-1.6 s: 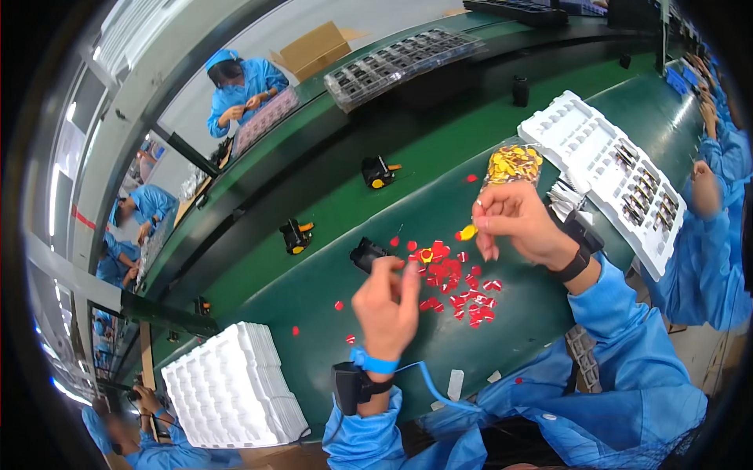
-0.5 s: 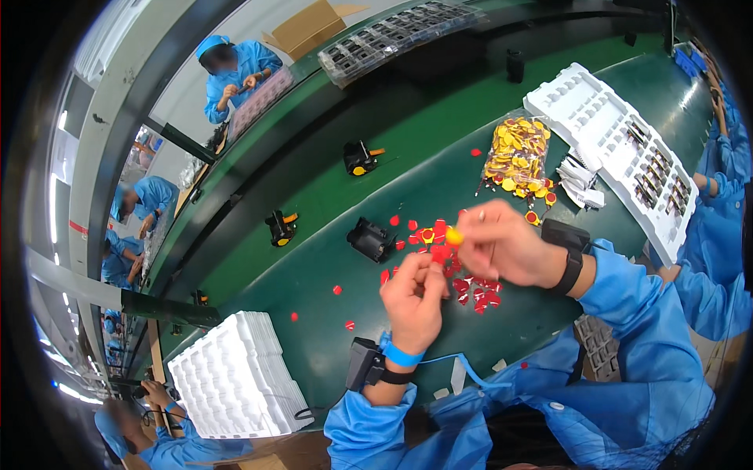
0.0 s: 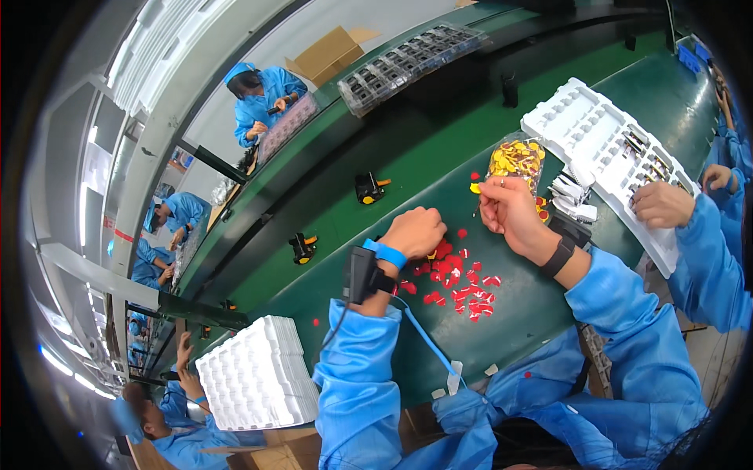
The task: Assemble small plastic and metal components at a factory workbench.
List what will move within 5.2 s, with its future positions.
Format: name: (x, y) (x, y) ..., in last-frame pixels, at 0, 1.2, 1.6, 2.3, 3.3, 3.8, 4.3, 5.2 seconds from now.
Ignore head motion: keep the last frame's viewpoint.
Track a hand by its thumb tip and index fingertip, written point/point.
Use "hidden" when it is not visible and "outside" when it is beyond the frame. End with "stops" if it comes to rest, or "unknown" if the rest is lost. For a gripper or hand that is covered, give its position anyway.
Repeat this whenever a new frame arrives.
black plastic housing: hidden (404, 264) (437, 271) (444, 278) (439, 300) (409, 278) (422, 289) (421, 290)
yellow disc with wire: (475, 188) (447, 249) (435, 285) (443, 293) hidden hidden hidden hidden
small metal component: hidden hidden hidden hidden hidden hidden (640, 182) (440, 267)
left hand: (438, 227)/(431, 229) (417, 267)/(416, 267) (459, 290)/(453, 279) (447, 291)/(453, 285) (426, 281)/(445, 286) (408, 277)/(413, 276) (425, 278)/(424, 274) (433, 272)/(428, 279)
right hand: (481, 184)/(491, 201) (462, 244)/(465, 252) (454, 281)/(463, 278) (455, 292)/(440, 262) (443, 318)/(426, 273) (562, 254)/(562, 249) (644, 199)/(650, 202) (447, 282)/(464, 277)

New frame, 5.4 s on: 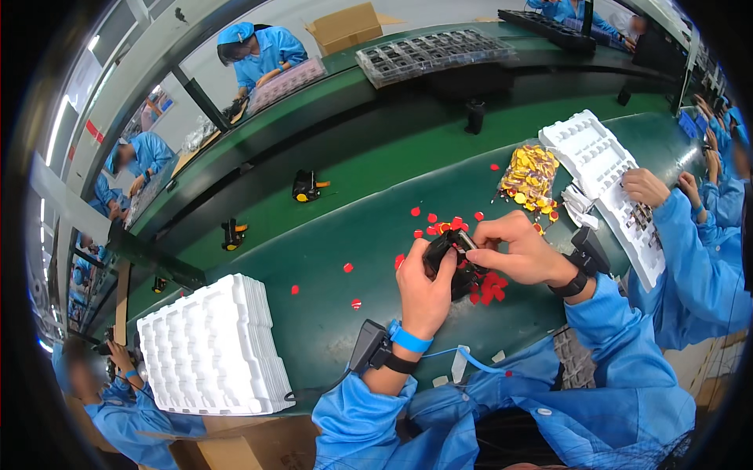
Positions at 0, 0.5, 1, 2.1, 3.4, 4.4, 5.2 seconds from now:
black plastic housing: (449, 260) (459, 256) (454, 267) (434, 243) (347, 172) stops
yellow disc with wire: hidden hidden hidden hidden hidden (465, 270) (456, 251)
small metal component: (466, 241) (463, 244) (474, 247) (444, 216) hidden hidden hidden
left hand: (452, 248)/(443, 256) (459, 251)/(446, 255) (462, 255)/(454, 261) (439, 243)/(430, 240) (443, 259)/(441, 263) (456, 255)/(461, 269) (451, 259)/(458, 256)
right hand: (473, 256)/(487, 254) (465, 260)/(476, 259) (471, 267)/(474, 265) (448, 232)/(462, 239) (529, 235)/(533, 234) (469, 277)/(480, 266) (462, 245)/(462, 261)

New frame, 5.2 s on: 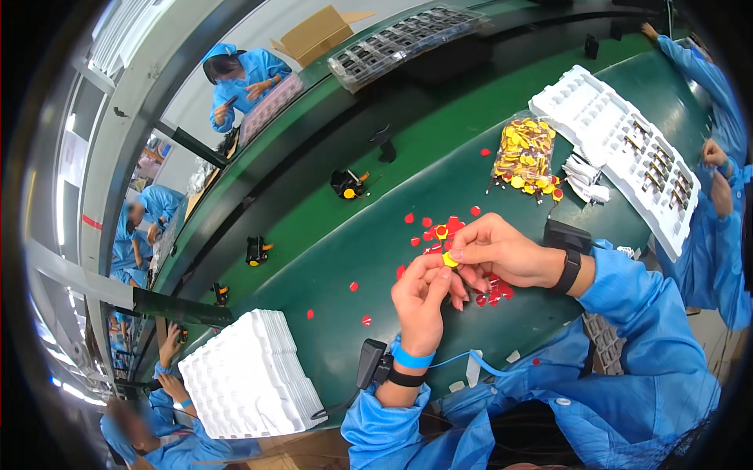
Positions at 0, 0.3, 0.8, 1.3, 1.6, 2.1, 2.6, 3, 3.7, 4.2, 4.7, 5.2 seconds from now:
black plastic housing: (384, 145) (384, 145) (384, 145) (384, 145) (377, 153) (428, 246) (439, 255) (434, 258) (458, 248) (449, 250) (526, 262) (509, 281)
yellow disc with wire: (451, 258) (461, 232) (475, 192) (472, 181) (464, 193) (460, 225) (453, 268) (453, 270) (464, 258) (441, 249) (470, 285) hidden
left hand: (446, 268)/(454, 262) (432, 264)/(432, 262) (412, 226)/(405, 232) (363, 155)/(348, 158) (369, 159)/(356, 165) (445, 247)/(434, 246) (468, 278)/(461, 258) (464, 282)/(458, 265) (452, 255)/(458, 247) (443, 254)/(449, 244) (414, 253)/(448, 259) (471, 267)/(469, 266)
right hand: (455, 252)/(458, 268) (461, 223)/(471, 240) (471, 188)/(482, 205) (465, 189)/(472, 200) (462, 201)/(467, 210) (468, 223)/(471, 229) (472, 265)/(477, 258) (469, 269)/(474, 260) (462, 271)/(447, 231) (448, 253)/(446, 252) (479, 300)/(468, 248) (649, 182)/(649, 176)

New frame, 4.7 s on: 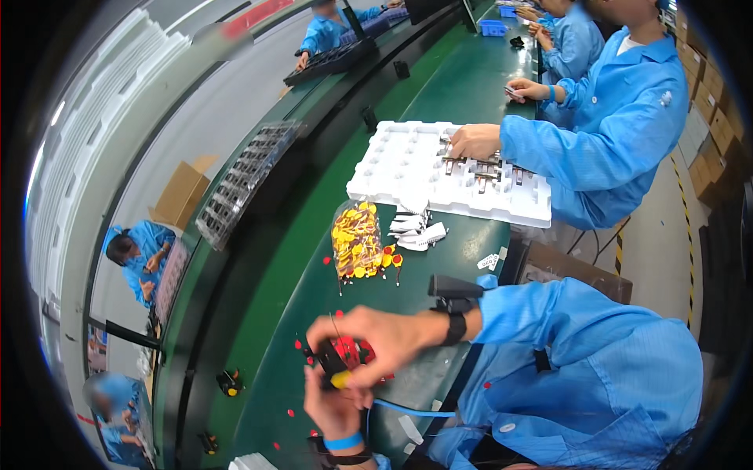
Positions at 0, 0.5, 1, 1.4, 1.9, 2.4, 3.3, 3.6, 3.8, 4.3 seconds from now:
black plastic housing: (335, 358) (346, 370) (335, 375) (331, 376) (325, 377) (322, 383) (235, 331) stops
yellow disc with wire: (340, 380) hidden hidden hidden hidden hidden (241, 339) stops
small metal component: hidden hidden (456, 182) (353, 348) (338, 345) (344, 347) hidden hidden hidden hidden
left hand: (302, 371)/(330, 362) (344, 362)/(347, 360) (341, 360)/(340, 356) (345, 353)/(342, 359) (341, 355)/(334, 360) (343, 359)/(328, 357) (327, 358)/(328, 365) (314, 361)/(316, 366) (302, 364)/(304, 370) (308, 364)/(311, 370)
right hand: (350, 388)/(322, 355) (487, 176)/(485, 170) (464, 202)/(477, 199) (363, 358)/(378, 345) (346, 358)/(364, 346) (351, 359)/(362, 349) (330, 260)/(334, 255) (385, 274)/(383, 265) (389, 279)/(383, 272) (340, 343)/(330, 342)

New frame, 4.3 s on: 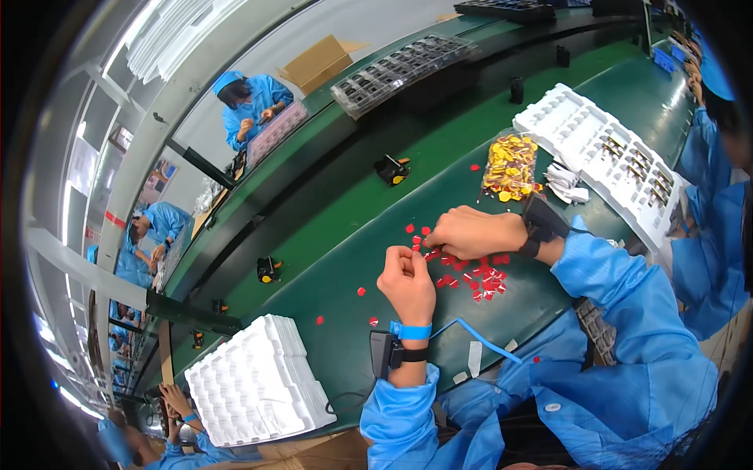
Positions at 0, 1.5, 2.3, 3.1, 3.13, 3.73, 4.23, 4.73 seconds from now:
black plastic housing: (516, 89) (516, 89) (516, 89) (516, 89) (516, 89) (516, 89) (476, 116) (436, 190)
yellow disc with wire: hidden (436, 226) (436, 245) (445, 206) (443, 207) (444, 201) (510, 123) (469, 157)
left hand: (415, 252)/(414, 259) (442, 258)/(446, 255) (434, 253)/(443, 255) (436, 273)/(432, 272) (435, 273)/(431, 273) (438, 255)/(433, 263) (473, 94)/(464, 112) (420, 193)/(427, 200)
right hand: (449, 249)/(439, 243) (447, 227)/(447, 233) (445, 240)/(449, 248) (454, 203)/(459, 211) (453, 204)/(458, 212) (450, 204)/(456, 211) (514, 134)/(515, 132) (476, 161)/(476, 164)

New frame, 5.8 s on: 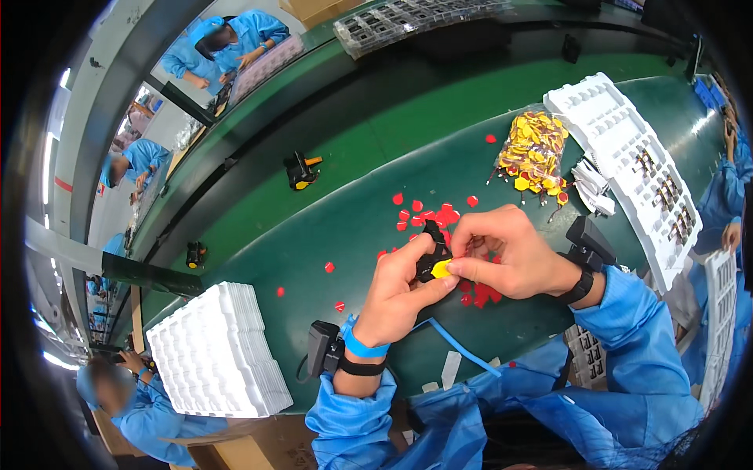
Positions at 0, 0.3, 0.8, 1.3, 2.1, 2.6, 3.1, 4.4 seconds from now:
black plastic housing: (433, 251) (444, 253) (471, 219) (410, 243) (447, 264) (442, 269) (457, 280) (408, 117)
black plastic housing: (571, 48) (571, 48) (571, 48) (571, 48) (571, 48) (571, 48) (571, 48) (518, 52)
yellow disc with wire: (442, 269) (448, 273) (457, 244) hidden hidden hidden hidden (412, 131)
small metal component: hidden hidden hidden hidden (542, 254) (467, 238) (475, 250) hidden
left hand: (452, 275)/(438, 266) (439, 268)/(449, 261) (425, 228)/(445, 228) (390, 236)/(395, 235) (452, 249)/(442, 247) (455, 246)/(438, 253) (472, 272)/(455, 258) (416, 236)/(413, 244)
right hand: (458, 270)/(462, 257) (447, 272)/(432, 235) (461, 244)/(451, 201) (621, 213)/(624, 201) (545, 272)/(548, 276) (469, 258)/(483, 257) (473, 270)/(481, 268) (529, 52)/(523, 45)

